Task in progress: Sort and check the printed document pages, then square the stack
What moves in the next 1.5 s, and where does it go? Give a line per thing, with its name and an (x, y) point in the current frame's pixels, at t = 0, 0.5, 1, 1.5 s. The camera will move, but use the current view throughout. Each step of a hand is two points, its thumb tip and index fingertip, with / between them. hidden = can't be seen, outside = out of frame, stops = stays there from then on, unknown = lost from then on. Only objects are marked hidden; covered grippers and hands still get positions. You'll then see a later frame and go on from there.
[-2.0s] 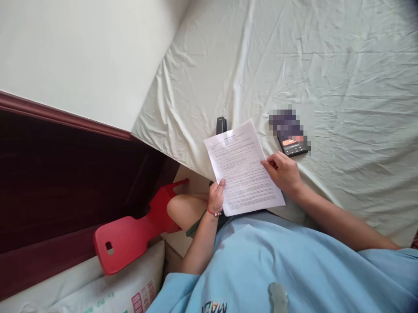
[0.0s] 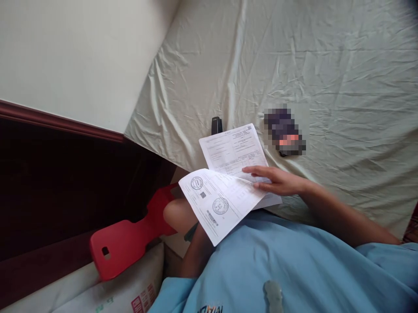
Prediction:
right hand: (255, 188)/(241, 173) (262, 159)/(261, 162) (261, 163)/(263, 157) (266, 162)/(266, 166)

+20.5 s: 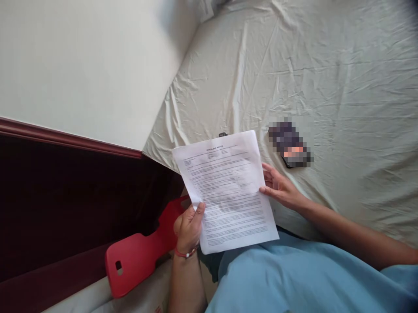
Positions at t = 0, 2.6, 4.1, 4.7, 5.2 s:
stack of printed document pages: (229, 190) (254, 195) (252, 200) (256, 198) (259, 201)
right hand: (260, 189)/(256, 165) (264, 180)/(262, 176) (241, 160)/(245, 161) (238, 155)/(242, 159) (229, 160)/(234, 164)

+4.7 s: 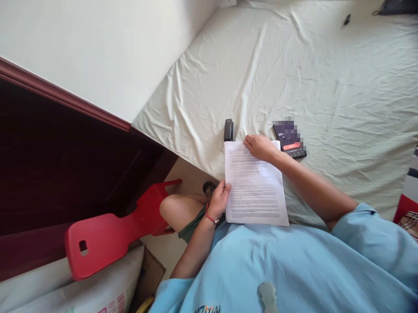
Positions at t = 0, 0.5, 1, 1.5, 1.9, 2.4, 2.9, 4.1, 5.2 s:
stack of printed document pages: (255, 183) (258, 185) (258, 185) (254, 180) (254, 176) (253, 176) (253, 174) (240, 178) (246, 167)
right hand: (245, 141)/(246, 146) (237, 143)/(240, 149) (234, 145)/(234, 150) (236, 142)/(236, 146) (235, 142)/(235, 143) (238, 134)/(229, 132) (236, 143)/(225, 141) (256, 163)/(252, 163) (265, 157)/(263, 158)

